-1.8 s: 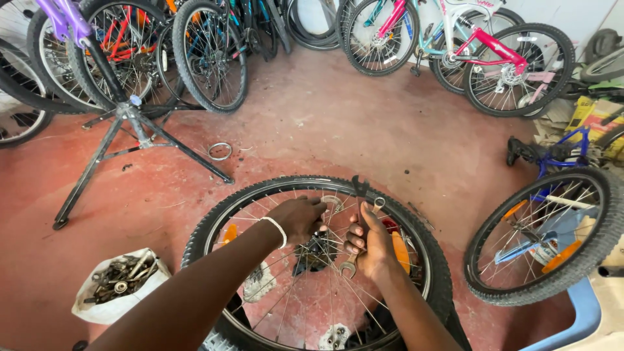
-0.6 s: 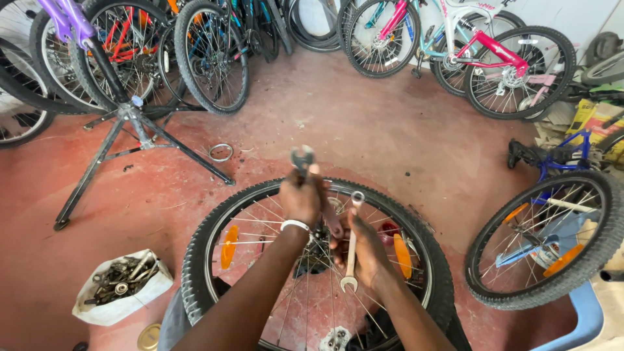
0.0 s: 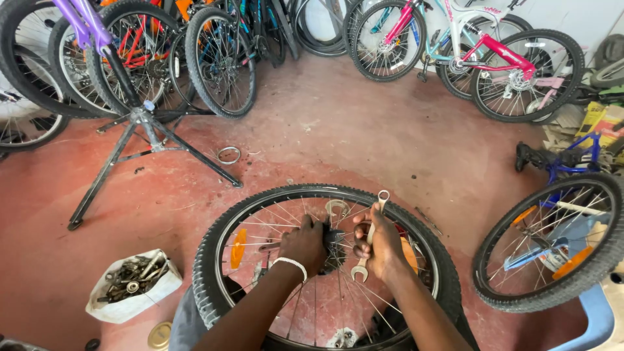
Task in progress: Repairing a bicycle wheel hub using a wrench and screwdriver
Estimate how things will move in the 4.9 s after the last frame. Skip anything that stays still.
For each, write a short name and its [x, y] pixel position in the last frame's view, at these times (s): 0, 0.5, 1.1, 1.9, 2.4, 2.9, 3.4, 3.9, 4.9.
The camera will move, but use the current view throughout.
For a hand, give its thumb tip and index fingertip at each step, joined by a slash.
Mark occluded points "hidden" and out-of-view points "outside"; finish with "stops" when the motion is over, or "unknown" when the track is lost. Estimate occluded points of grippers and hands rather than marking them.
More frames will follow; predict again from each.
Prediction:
bicycle wheel with knobby tire and sprockets: [327, 265] [330, 267] [326, 186] [286, 208] [286, 206] [292, 211] [299, 215] [311, 242] [315, 252]
silver combination wrench: [371, 237] [408, 217] [462, 226] [340, 184] [341, 185] [348, 193] [356, 221] [358, 249] [356, 262]
flat cone wrench with red handle: [297, 242] [322, 243] [288, 198] [302, 238] [304, 236] [309, 240] [300, 247] hidden hidden
left hand: [319, 249]/[317, 230] [326, 260]/[323, 245] [290, 184]/[305, 189] [301, 206]/[306, 212] [302, 206]/[307, 210] [307, 211]/[312, 216] [307, 222]/[315, 229] [309, 258]/[310, 265] [305, 256]/[300, 254]
right hand: [381, 203]/[359, 219] [430, 189]/[397, 197] [481, 193]/[468, 192] [334, 185]/[345, 200] [333, 184]/[349, 205] [342, 198]/[346, 202] [347, 221]/[346, 235] [351, 245]/[347, 252] [342, 266]/[346, 259]

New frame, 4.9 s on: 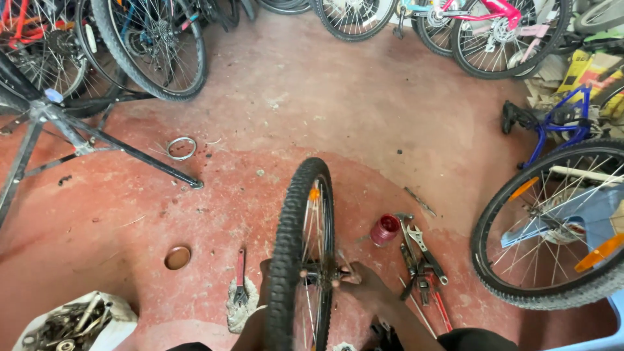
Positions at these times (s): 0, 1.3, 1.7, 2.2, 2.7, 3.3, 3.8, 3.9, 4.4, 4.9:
bicycle wheel with knobby tire and sprockets: [302, 268] [334, 244] [330, 246] [323, 247] [320, 245] [320, 246] [321, 247] [321, 247] [319, 247] [297, 260]
silver combination wrench: [353, 275] [365, 256] [364, 258] [364, 256] [363, 255] [363, 255] [362, 254] [362, 254] [361, 254] [345, 273]
flat cone wrench with red handle: hidden [280, 266] [280, 268] [281, 269] [281, 270] [281, 270] [280, 270] [280, 270] [281, 270] [257, 229]
left hand: [291, 271]/[284, 267] [293, 241]/[292, 252] [293, 241]/[294, 250] [292, 241]/[294, 253] [292, 241]/[295, 251] [293, 241]/[295, 252] [292, 241]/[294, 252] [292, 241]/[295, 252] [292, 241]/[294, 252] [264, 201]/[288, 217]
right hand: [337, 284]/[339, 271] [351, 250]/[348, 252] [352, 247]/[351, 253] [352, 243]/[351, 250] [352, 242]/[352, 252] [351, 241]/[351, 252] [350, 241]/[351, 251] [350, 241]/[351, 252] [350, 241]/[351, 251] [340, 274]/[334, 273]

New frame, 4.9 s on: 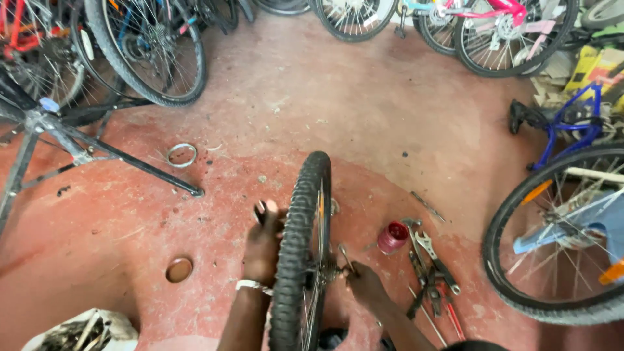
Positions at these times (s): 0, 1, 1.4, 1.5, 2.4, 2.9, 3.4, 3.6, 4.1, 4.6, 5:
bicycle wheel with knobby tire and sprockets: [304, 263] [301, 243] [332, 256] [315, 236] [288, 201] [287, 200] [292, 202] [290, 200] [294, 201] [272, 213] [272, 211]
silver combination wrench: [355, 275] [348, 254] [391, 209] [418, 198] [317, 252] [317, 251] [321, 256] [324, 254] [326, 286] [342, 339] [332, 314]
flat cone wrench with red handle: [261, 234] [258, 195] [266, 190] [269, 179] [258, 156] [259, 153] [270, 155] [267, 153] [270, 160] [219, 198] [225, 188]
left hand: [269, 205]/[295, 220] [310, 183]/[294, 171] [288, 164]/[260, 161] [301, 167]/[287, 159] [306, 166]/[287, 155] [301, 159]/[283, 153] [305, 162]/[293, 155] [296, 152]/[296, 152] [309, 155]/[293, 156] [265, 176]/[242, 182] [275, 176]/[251, 174]
right hand: [350, 275]/[343, 275] [340, 248]/[339, 261] [380, 214]/[383, 222] [408, 200]/[410, 208] [312, 236]/[304, 245] [311, 234]/[305, 245] [315, 237]/[309, 246] [317, 234]/[311, 246] [324, 259]/[313, 273] [338, 341]/[336, 344] [326, 292]/[319, 314]

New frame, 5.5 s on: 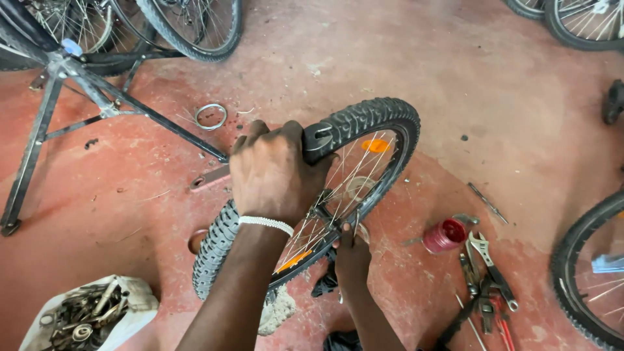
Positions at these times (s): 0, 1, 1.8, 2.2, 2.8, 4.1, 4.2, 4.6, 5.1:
bicycle wheel with knobby tire and sprockets: [312, 203] [314, 202] [323, 201] [330, 221] [323, 222] [302, 204] [301, 203] [291, 201] [295, 203]
silver combination wrench: [349, 255] [352, 256] [360, 244] [372, 242] [391, 204] [351, 259] [350, 256] [335, 244] [344, 172]
flat cone wrench with red handle: [261, 160] [272, 163] [281, 166] [298, 194] [259, 160] [232, 164] [228, 167] [224, 171] [233, 171]
left hand: [324, 156]/[294, 152] [328, 159]/[303, 155] [345, 165]/[311, 161] [383, 175]/[357, 182] [290, 132]/[255, 130] [286, 130]/[251, 135] [283, 132]/[247, 138] [273, 131]/[240, 144] [289, 138]/[246, 136]
right hand: [347, 226]/[336, 244] [351, 223]/[343, 244] [353, 218]/[346, 238] [363, 212]/[354, 228] [388, 206]/[388, 205] [358, 222]/[347, 243] [357, 224]/[347, 241] [338, 210]/[327, 229] [358, 176]/[352, 180]

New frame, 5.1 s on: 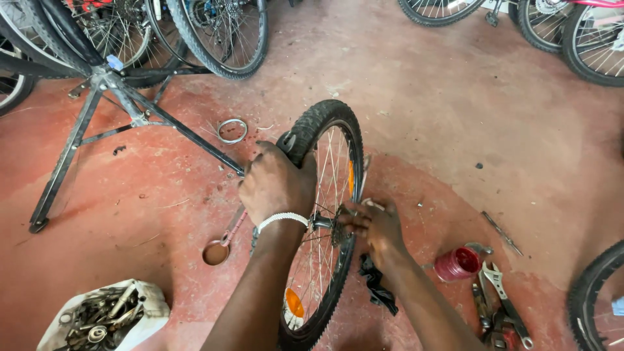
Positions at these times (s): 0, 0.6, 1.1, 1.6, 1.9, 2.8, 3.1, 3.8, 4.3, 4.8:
bicycle wheel with knobby tire and sprockets: [314, 224] [320, 224] [323, 222] [324, 221] [323, 222] [321, 220] [318, 225] [318, 227] [327, 224] [329, 222]
silver combination wrench: [361, 195] [368, 199] [374, 198] [363, 235] [376, 200] [374, 226] [371, 231] [371, 233] [376, 231] [379, 227]
flat cone wrench with red handle: [257, 190] [268, 182] [270, 178] [270, 179] [269, 182] [267, 176] [260, 180] [261, 185] [275, 183] [278, 181]
left hand: [312, 161]/[271, 157] [329, 159]/[290, 156] [327, 157]/[290, 152] [330, 154]/[288, 152] [332, 160]/[289, 156] [326, 156]/[286, 149] [318, 161]/[280, 156] [319, 162]/[280, 155] [330, 163]/[289, 149] [333, 162]/[297, 154]
right hand: [374, 200]/[368, 204] [380, 199]/[369, 204] [379, 199]/[380, 199] [367, 205]/[365, 213] [365, 206]/[368, 219] [367, 224]/[365, 244] [368, 227]/[362, 243] [364, 227]/[361, 242] [373, 226]/[367, 241] [374, 225]/[369, 242]

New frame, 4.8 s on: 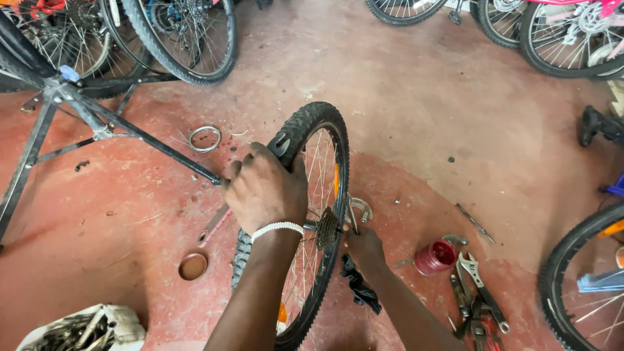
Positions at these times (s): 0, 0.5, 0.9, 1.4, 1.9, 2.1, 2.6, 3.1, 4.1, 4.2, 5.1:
bicycle wheel with knobby tire and sprockets: [302, 226] [305, 225] [305, 226] [313, 227] [321, 227] [322, 225] [331, 226] [329, 226] [341, 230] [342, 230] [376, 239]
silver combination wrench: [355, 226] [356, 227] [357, 226] [371, 217] [382, 194] [373, 191] [349, 176] [343, 183] [334, 174] [335, 174] [331, 199]
flat cone wrench with red handle: [244, 190] [245, 191] [246, 192] [252, 188] [275, 182] [286, 166] [310, 163] [316, 157] [313, 164] [314, 163] [328, 183]
left hand: [299, 166]/[262, 160] [300, 165]/[261, 161] [301, 164]/[259, 158] [311, 162]/[272, 161] [321, 140]/[295, 160] [317, 138]/[302, 156] [354, 143]/[316, 155] [339, 142]/[316, 145] [318, 122]/[308, 133] [316, 122]/[306, 135] [289, 142]/[305, 156]
right hand: [350, 225]/[346, 242] [352, 224]/[350, 237] [354, 222]/[350, 238] [362, 219]/[363, 230] [382, 184]/[372, 188] [370, 175]/[358, 178] [347, 187]/[348, 168] [354, 174]/[342, 186] [354, 169]/[346, 206] [359, 169]/[345, 202] [373, 155]/[403, 167]

